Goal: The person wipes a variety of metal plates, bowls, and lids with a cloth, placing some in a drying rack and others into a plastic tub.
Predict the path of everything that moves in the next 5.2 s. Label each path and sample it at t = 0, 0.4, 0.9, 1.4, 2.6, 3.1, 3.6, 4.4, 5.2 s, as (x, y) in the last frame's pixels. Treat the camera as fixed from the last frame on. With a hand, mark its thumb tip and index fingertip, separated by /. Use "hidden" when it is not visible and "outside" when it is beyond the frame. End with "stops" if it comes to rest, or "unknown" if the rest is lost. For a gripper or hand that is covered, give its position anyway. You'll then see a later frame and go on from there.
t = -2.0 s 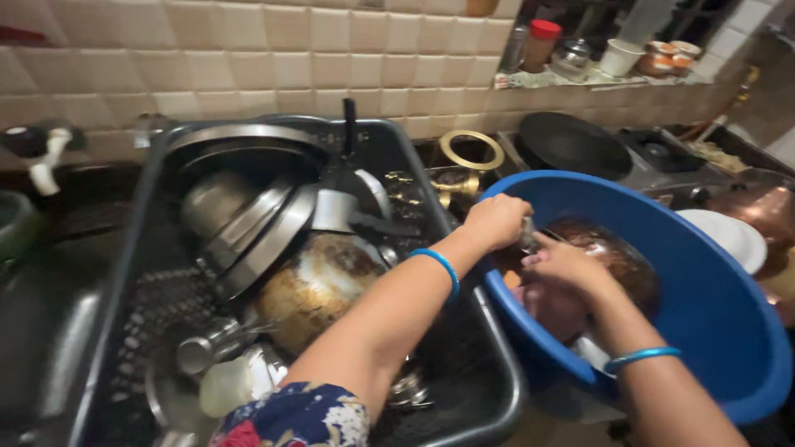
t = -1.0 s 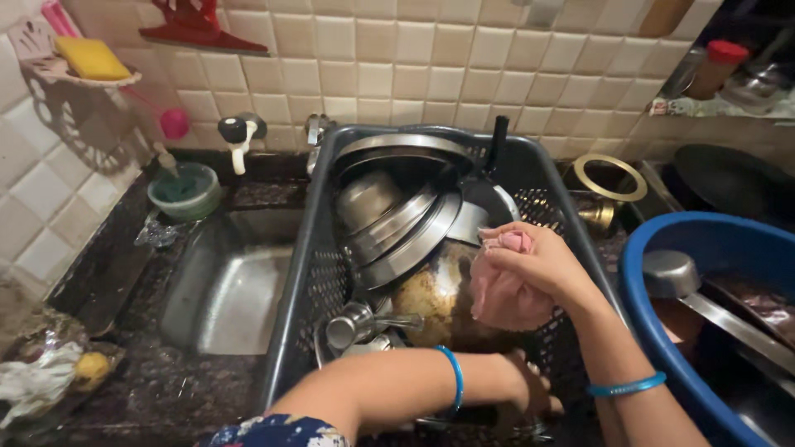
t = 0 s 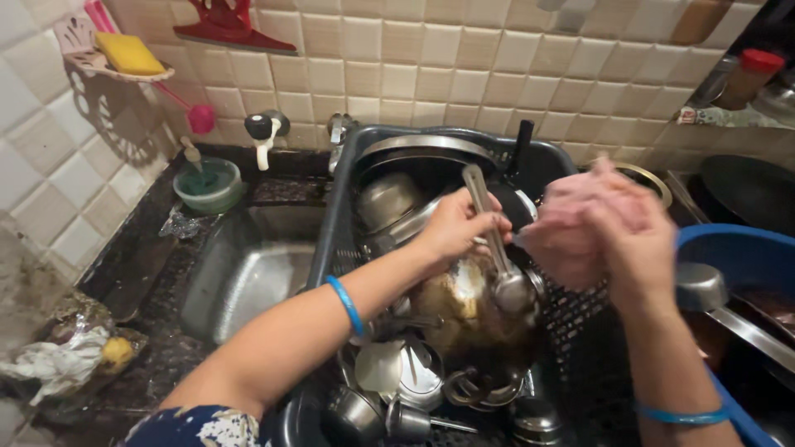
pink cloth: (578, 227) (504, 262) (578, 194) (616, 218) (529, 220) (491, 259) (483, 261) (563, 190) (551, 225)
small steel ladle: (494, 242) (481, 217) (568, 231) (555, 232) (530, 209) (456, 209) (444, 213) (489, 234) (523, 216)
left hand: (498, 221)/(499, 212) (473, 197)/(451, 145) (525, 255)/(514, 256) (512, 248)/(507, 246) (504, 257)/(504, 260) (449, 161)/(449, 175) (416, 146)/(426, 166) (474, 229)/(479, 228) (518, 234)/(528, 252)
right hand: (589, 211)/(601, 181) (489, 275)/(492, 248) (584, 217)/(599, 190) (637, 210)/(612, 205) (521, 222)/(528, 206) (485, 270)/(492, 256) (481, 266)/(484, 246) (518, 222)/(553, 194) (520, 226)/(542, 204)

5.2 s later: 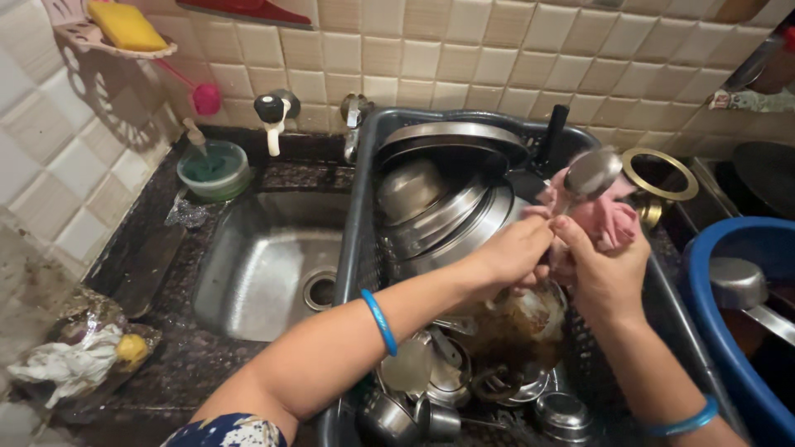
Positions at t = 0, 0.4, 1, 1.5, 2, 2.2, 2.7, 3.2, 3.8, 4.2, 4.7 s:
pink cloth: (601, 217) (570, 246) (520, 272) outside outside outside outside (576, 273) (581, 258) (568, 219) (597, 219)
small steel ladle: (565, 205) (544, 258) (465, 189) (745, 249) outside outside hidden hidden hidden hidden hidden
small shallow steel bowl: (563, 413) (563, 413) (563, 413) (563, 413) (563, 413) (563, 413) (563, 413) (563, 413) (600, 404) (524, 239) (555, 227)
left hand: (558, 224)/(565, 242) (553, 209)/(541, 186) (438, 123)/(433, 120) (684, 216)/(665, 149) (766, 395)/(775, 376) (712, 372)/(731, 368) outside (583, 290)/(586, 283) (562, 431)/(632, 393) (527, 183)/(577, 201) (567, 201)/(579, 196)
right hand: (565, 217)/(590, 193) (552, 238)/(551, 217) (512, 274)/(494, 244) outside outside outside outside (552, 264)/(557, 242) (583, 225)/(581, 219) (548, 247)/(560, 232) (522, 257)/(534, 230)

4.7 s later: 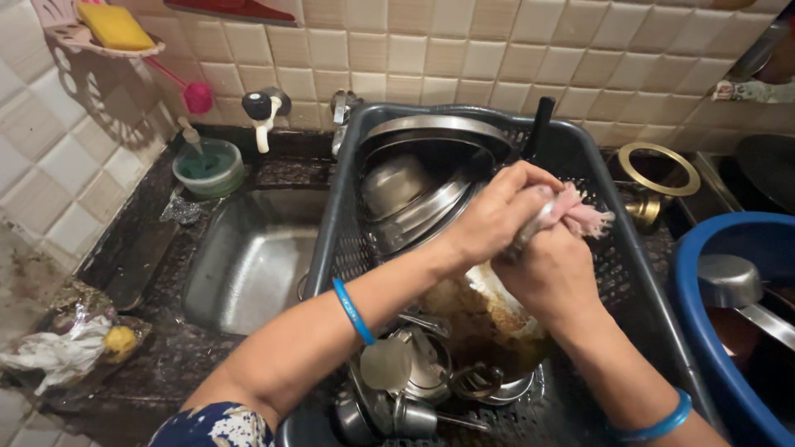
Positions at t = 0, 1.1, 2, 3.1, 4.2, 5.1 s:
pink cloth: (574, 214) (544, 256) (553, 232) (551, 237) (561, 274) (589, 209)
small shallow steel bowl: (532, 221) (533, 238) (525, 223) (540, 215) (540, 248) (570, 232)
left hand: (540, 194)/(554, 189) (540, 198)/(559, 203) (541, 188)/(568, 209) (546, 189)/(566, 187) (549, 212)/(566, 212) (539, 239)/(567, 228)
right hand: (500, 251)/(512, 224) (496, 281)/(501, 260) (483, 264)/(513, 234) (508, 239)/(520, 244) (521, 283)/(527, 261) (567, 253)/(577, 203)

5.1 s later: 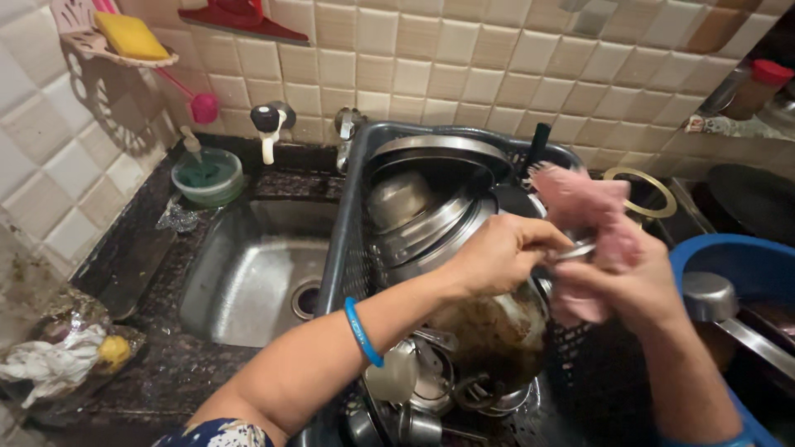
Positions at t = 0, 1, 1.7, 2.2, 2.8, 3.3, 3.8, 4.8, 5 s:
pink cloth: (586, 230) (501, 281) (483, 305) (502, 326) (509, 301) (591, 257) (608, 241) outside outside
small shallow steel bowl: (569, 251) (501, 262) (505, 275) (521, 267) (538, 244) (528, 225) (584, 236) (789, 306) outside
left hand: (539, 256)/(565, 247) (533, 228)/(545, 251) (549, 236)/(551, 255) (557, 224)/(562, 238) (538, 219)/(556, 216) (513, 189)/(525, 202) (550, 251)/(561, 238) outside outside
right hand: (566, 270)/(575, 224) (490, 297)/(497, 282) (489, 301)/(489, 285) (483, 305)/(490, 285) (507, 284)/(524, 245) (584, 228)/(586, 219) (614, 219)/(575, 199) outside outside

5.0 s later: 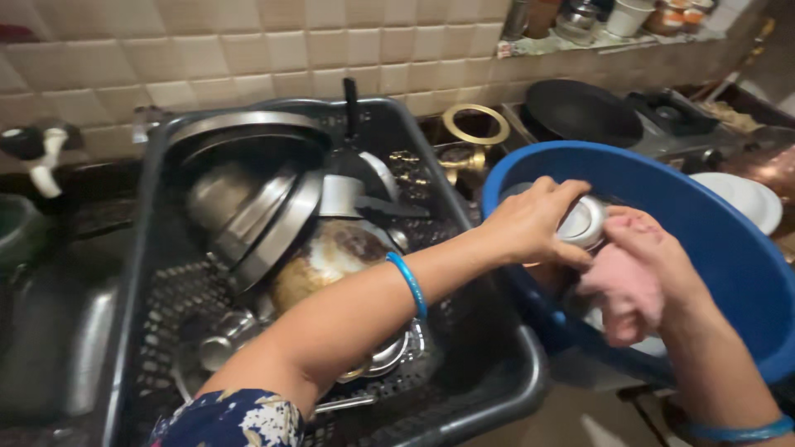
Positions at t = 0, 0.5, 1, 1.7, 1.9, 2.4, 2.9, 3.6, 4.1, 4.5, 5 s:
pink cloth: (624, 286) (592, 319) (591, 307) (359, 309) (355, 309) (342, 279) (313, 218) (336, 230) (303, 327) (291, 340) (352, 275)
small steel tumbler: (226, 345) (226, 345) (226, 345) (226, 345) hidden hidden hidden (252, 153) (258, 164) (264, 163) (279, 184)
left hand: (586, 269)/(585, 187) (539, 256)/(536, 227) (548, 255)/(542, 242) (274, 329)/(273, 302) (260, 345)/(260, 324) (232, 359)/(235, 340) (231, 359)/(230, 347) (244, 157)/(261, 146) (243, 147)/(264, 150) (247, 147)/(269, 147) (258, 141)/(289, 160)
right hand: (612, 222)/(594, 216) (553, 305)/(545, 268) (551, 290)/(540, 254) (293, 310)/(277, 268) (302, 316)/(285, 280) (306, 274)/(311, 240) (338, 214)/(327, 195) (369, 174)/(378, 175) (358, 268)/(358, 236) (307, 309)/(295, 246) (378, 198)/(386, 200)

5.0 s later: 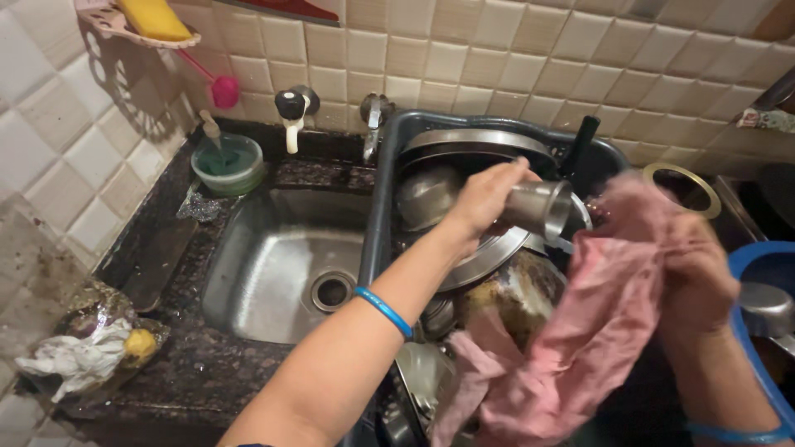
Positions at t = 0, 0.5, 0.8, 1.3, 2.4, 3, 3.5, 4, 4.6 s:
pink cloth: (590, 323) (530, 374) (518, 369) (528, 368) (538, 360) (550, 363) (570, 352) (572, 343) (572, 345)
small steel tumbler: (537, 207) (565, 262) (597, 261) (545, 257) (584, 242) (628, 248) (590, 234) (614, 234) (595, 258)
left hand: (523, 160)/(538, 183) (569, 217)/(568, 231) (591, 226)/(596, 230) (579, 203)/(568, 231) (594, 199)/(593, 198) (602, 239)/(599, 232) (582, 225)/(593, 218) (576, 245)/(610, 232) (602, 229)/(600, 234)
right hand: (658, 258)/(660, 262) (514, 296)/(549, 246) (572, 291)/(587, 245) (553, 240)/(547, 237) (614, 201)/(567, 213) (657, 199)/(649, 212) (584, 252)/(600, 178) (600, 257)/(607, 190) (665, 202)/(662, 177)

